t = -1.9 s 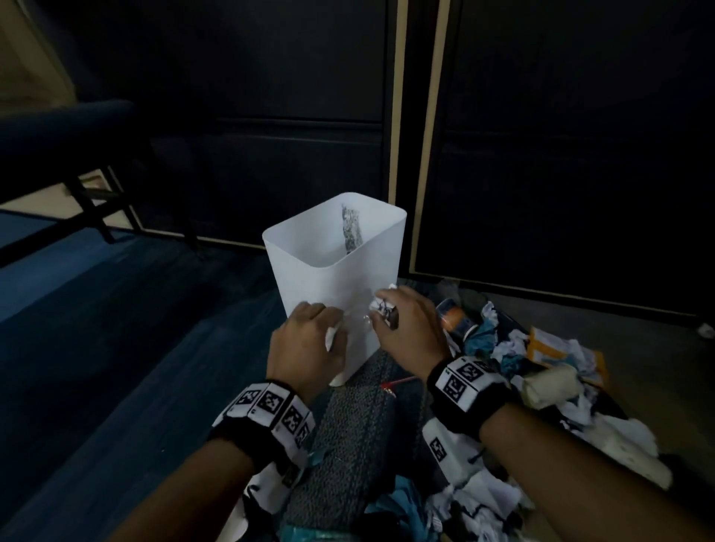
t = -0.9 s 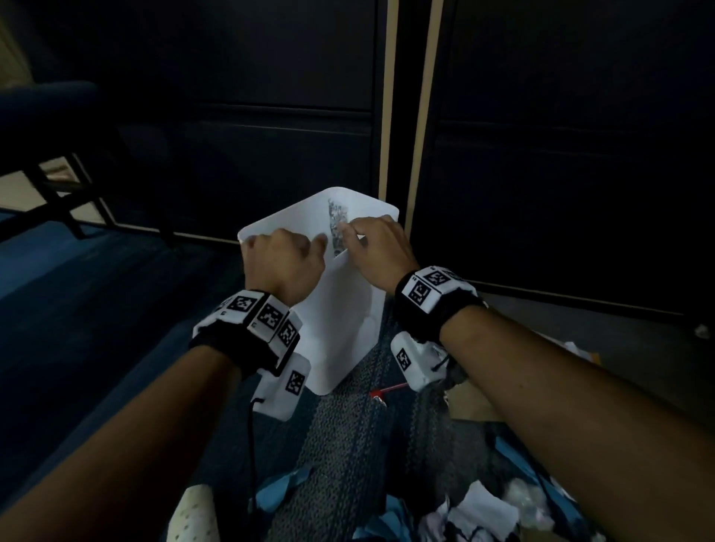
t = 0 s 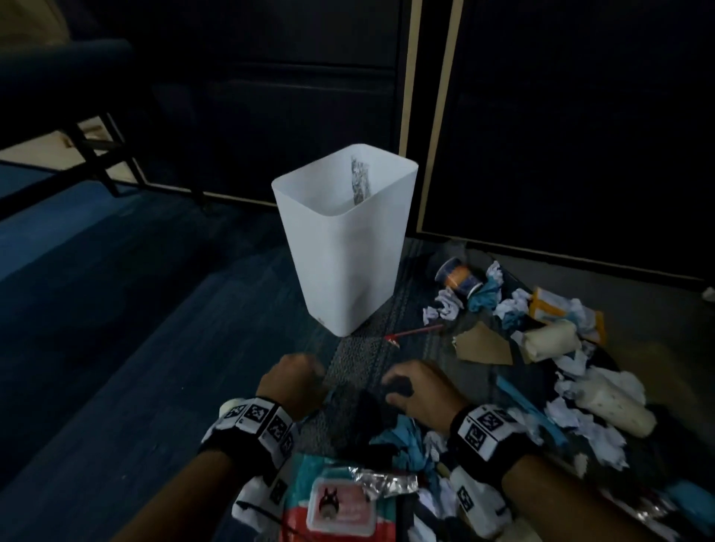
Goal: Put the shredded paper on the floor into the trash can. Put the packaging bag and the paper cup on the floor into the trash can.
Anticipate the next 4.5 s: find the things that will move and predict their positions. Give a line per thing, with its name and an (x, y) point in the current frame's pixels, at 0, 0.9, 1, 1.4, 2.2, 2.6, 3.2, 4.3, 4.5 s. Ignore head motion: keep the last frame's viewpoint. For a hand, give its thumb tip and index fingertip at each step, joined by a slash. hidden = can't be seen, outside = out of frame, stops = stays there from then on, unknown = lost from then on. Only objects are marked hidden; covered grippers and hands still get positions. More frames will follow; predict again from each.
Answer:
blue paper strip: hidden (337, 352) (341, 324) (320, 184) hidden hidden hidden hidden hidden
crumpled blue paper: (399, 436) (389, 378) (390, 358) (380, 242) hidden hidden hidden hidden hidden
dotted paper cup: (231, 407) (231, 407) (231, 407) (231, 407) (231, 407) (236, 424) (241, 445) (308, 337) (306, 333)
red and teal wipes bag: (338, 503) (338, 503) (338, 503) (338, 503) (338, 503) (338, 503) (320, 531) (334, 431) (346, 406)
left hand: (327, 388)/(315, 387) (329, 367)/(322, 371) (334, 344)/(324, 350) (323, 200)/(307, 218) (318, 194)/(321, 197) (294, 330)/(298, 336) (256, 435)/(226, 408) (330, 301)/(306, 289) (326, 302)/(302, 287)
right hand: (385, 396)/(385, 383) (383, 385)/(391, 368) (383, 362)/(393, 346) (383, 245)/(394, 246) (359, 183)/(361, 182) (354, 340)/(355, 345) (338, 540)/(337, 451) (378, 407)/(380, 408) (387, 371)/(391, 375)

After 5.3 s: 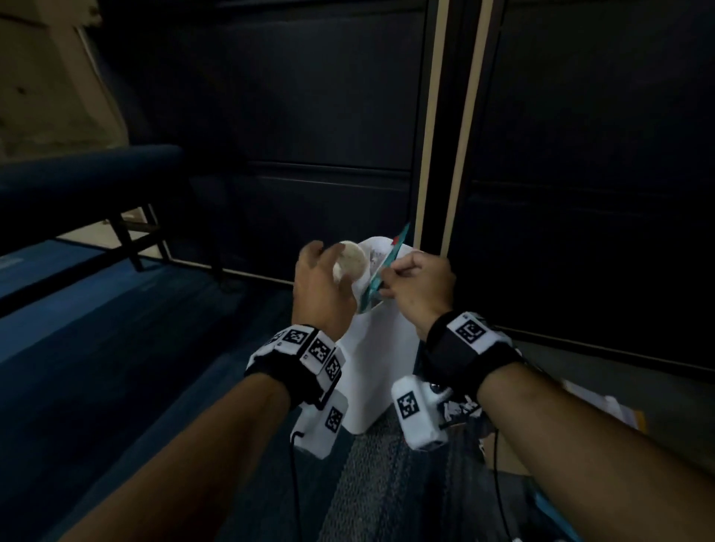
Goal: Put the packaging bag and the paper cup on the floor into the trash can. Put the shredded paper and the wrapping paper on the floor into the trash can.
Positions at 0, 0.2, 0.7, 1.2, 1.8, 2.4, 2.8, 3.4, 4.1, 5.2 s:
silver foil wrapper: outside outside outside outside outside (362, 248) hidden hidden hidden hidden
small crumpled blue paper: outside outside outside outside (441, 502) (405, 260) hidden hidden hidden hidden
crumpled beige paper scrap: outside outside outside outside outside outside outside outside outside (358, 327)
small crumpled white paper: outside outside outside outside outside outside outside outside outside (405, 329)
left hand: (345, 280)/(341, 249) (350, 289)/(349, 300) (384, 439)/(392, 442) outside (375, 533)/(373, 536) (363, 307)/(339, 256) (372, 324)/(359, 297) outside outside (377, 331)/(362, 338)
right hand: (384, 273)/(389, 275) (381, 283)/(383, 288) (425, 500)/(428, 501) outside (434, 503)/(445, 496) (400, 268)/(405, 255) (402, 285)/(399, 274) (435, 531)/(439, 515) outside (401, 334)/(421, 333)

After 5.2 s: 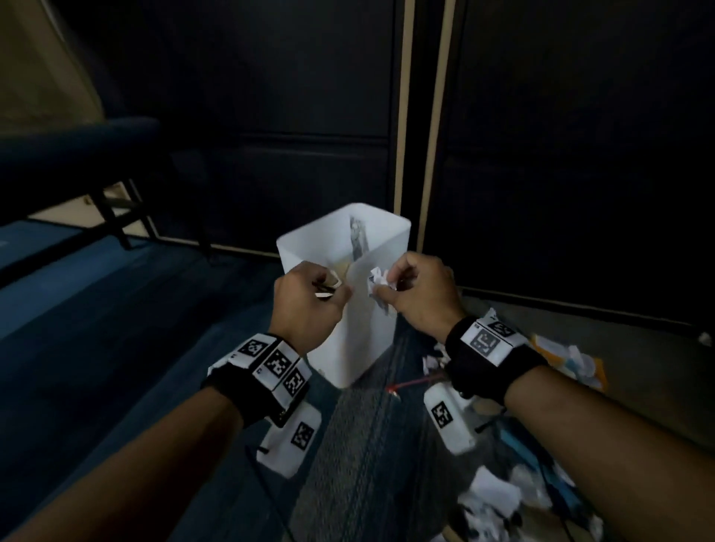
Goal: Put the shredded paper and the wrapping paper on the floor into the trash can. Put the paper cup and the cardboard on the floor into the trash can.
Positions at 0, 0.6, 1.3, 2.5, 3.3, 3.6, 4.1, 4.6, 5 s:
small crumpled white paper: (379, 284) (354, 235) hidden hidden hidden hidden hidden hidden hidden
dotted paper cup: outside outside outside outside outside (556, 531) (411, 261) (321, 233) hidden
cardboard piece with taped edge: hidden hidden hidden outside (592, 521) (590, 444) (483, 259) (361, 237) hidden
left hand: (350, 284)/(336, 290) (353, 251)/(348, 255) (361, 247)/(336, 248) outside outside (566, 519)/(525, 490) (414, 264)/(386, 255) (327, 231)/(294, 220) (333, 252)/(322, 249)
right hand: (374, 287)/(391, 284) (359, 234)/(360, 237) (406, 278)/(413, 276) outside (614, 532)/(617, 519) (615, 460)/(622, 452) (504, 278)/(516, 272) (369, 227)/(373, 235) (412, 220)/(409, 222)

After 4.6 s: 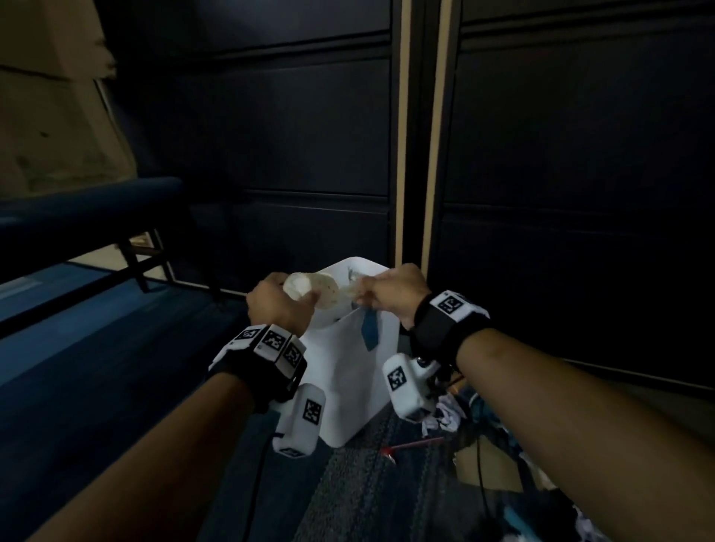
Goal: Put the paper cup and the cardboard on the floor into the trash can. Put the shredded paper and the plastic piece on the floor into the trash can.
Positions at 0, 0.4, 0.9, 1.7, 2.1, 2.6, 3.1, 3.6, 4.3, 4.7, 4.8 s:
flat blue plastic piece: outside outside outside outside outside outside (494, 381) (364, 277) hidden hidden hidden
crumpled white paper scrap: hidden hidden outside outside outside outside (417, 370) (317, 288) hidden hidden hidden
left hand: (317, 287)/(287, 276) (319, 309)/(309, 306) (466, 535)/(466, 541) outside outside outside (389, 374)/(396, 373) (322, 301)/(316, 290) (368, 361)/(366, 347) (443, 507)/(445, 504) outside
right hand: (357, 285)/(363, 292) (398, 279)/(395, 281) (541, 524)/(547, 536) outside outside outside (502, 365)/(512, 349) (368, 288)/(364, 285) (380, 355)/(380, 322) (456, 475)/(453, 467) (483, 520)/(482, 514)

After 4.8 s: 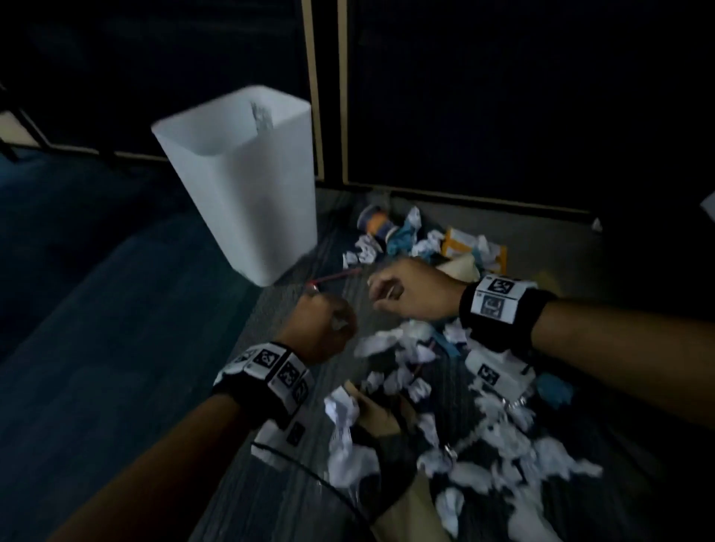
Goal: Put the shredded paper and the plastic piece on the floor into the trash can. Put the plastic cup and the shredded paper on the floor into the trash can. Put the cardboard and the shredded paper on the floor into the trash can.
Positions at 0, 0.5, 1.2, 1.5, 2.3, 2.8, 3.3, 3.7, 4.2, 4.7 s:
clear plastic cup: (346, 498) (346, 498) (383, 415) (364, 334) (186, 89) hidden hidden hidden hidden hidden
twisted white paper scrap: (428, 428) (427, 404) (425, 373) (399, 320) (243, 107) hidden hidden hidden hidden hidden
crumpled white paper ball: (341, 407) (341, 407) (341, 407) (341, 407) (341, 407) (341, 407) (341, 407) (347, 415) (342, 389) (328, 332)
brown cardboard strip: (373, 411) (373, 411) (373, 411) (373, 411) (373, 411) (373, 411) (373, 411) (367, 415) (371, 406) (368, 360)
left hand: (350, 333)/(354, 333) (393, 487)/(387, 458) (361, 393)/(369, 389) (334, 330)/(345, 326) (226, 127)/(164, 80) (232, 159)/(229, 148) (343, 387)/(346, 379) (336, 443)/(347, 432) (339, 395)/(346, 382) (327, 357)/(335, 353)
right hand: (373, 303)/(374, 301) (443, 458)/(426, 446) (423, 374)/(432, 375) (394, 314)/(409, 329) (252, 98)/(251, 100) (269, 141)/(271, 143) (385, 359)/(390, 359) (387, 435)/(377, 428) (391, 404)/(384, 390) (384, 343)/(382, 336)

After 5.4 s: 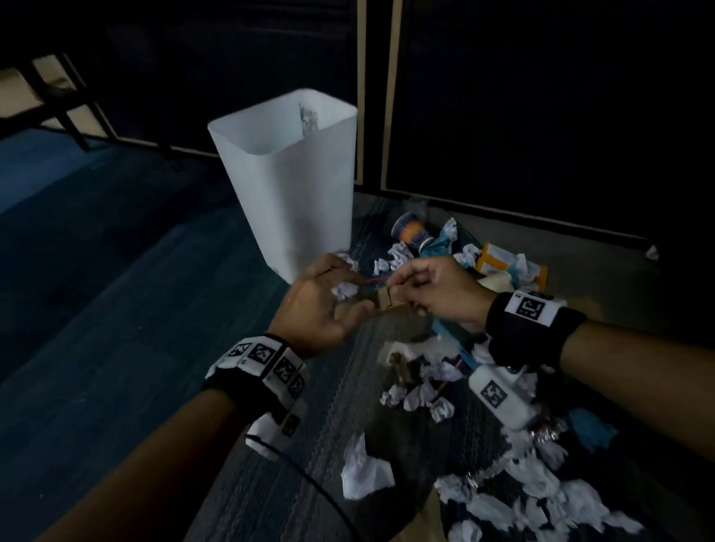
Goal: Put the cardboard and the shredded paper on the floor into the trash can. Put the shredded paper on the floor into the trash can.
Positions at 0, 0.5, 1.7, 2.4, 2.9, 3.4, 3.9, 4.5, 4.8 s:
crumpled white paper ball: (345, 288) (240, 102) hidden hidden hidden hidden hidden hidden hidden
brown cardboard strip: (389, 298) (317, 131) hidden hidden hidden hidden hidden hidden hidden
flat torn white paper: (364, 470) (364, 470) (364, 470) (371, 478) (380, 424) (362, 388) (333, 266) (250, 94) hidden
wrinkled white paper piece: (398, 352) (398, 352) (398, 352) (395, 355) (392, 352) (410, 351) (380, 249) (286, 94) hidden
left hand: (371, 303)/(362, 286) (276, 126)/(259, 96) (354, 373)/(357, 370) (348, 462)/(363, 453) (357, 416)/(368, 413) (337, 376)/(355, 373) (313, 265)/(326, 261) (286, 140)/(246, 104) (278, 141)/(241, 102)
right hand: (393, 292)/(391, 286) (338, 137)/(331, 128) (390, 345)/(390, 345) (404, 367)/(403, 358) (410, 361)/(406, 354) (417, 338)/(411, 339) (395, 237)/(385, 239) (299, 110)/(298, 97) (294, 122)/(307, 105)

